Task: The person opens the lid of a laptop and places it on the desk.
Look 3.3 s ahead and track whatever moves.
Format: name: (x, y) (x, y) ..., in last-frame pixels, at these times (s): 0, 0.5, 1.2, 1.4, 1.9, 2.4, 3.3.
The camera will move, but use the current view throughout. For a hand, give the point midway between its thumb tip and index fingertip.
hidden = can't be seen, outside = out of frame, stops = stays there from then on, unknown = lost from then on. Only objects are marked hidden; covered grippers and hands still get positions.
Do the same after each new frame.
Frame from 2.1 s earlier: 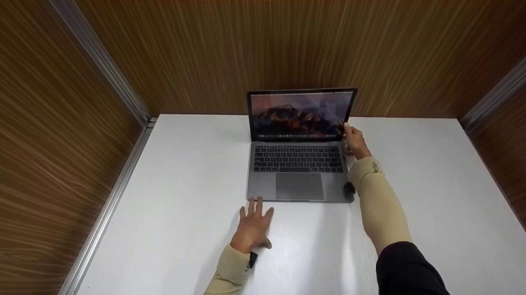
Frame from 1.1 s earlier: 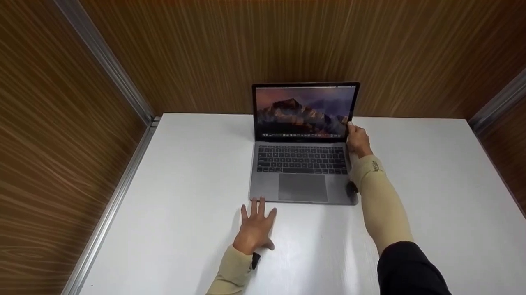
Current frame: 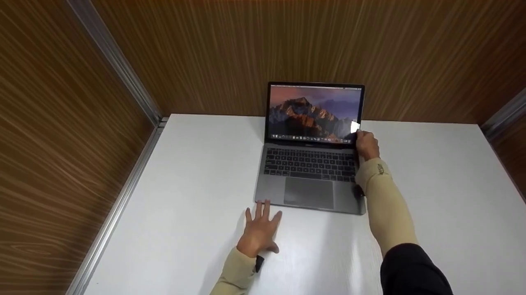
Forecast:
right hand: (363, 130) (361, 133) (358, 139) (358, 145) (365, 174) (369, 192) (368, 200)

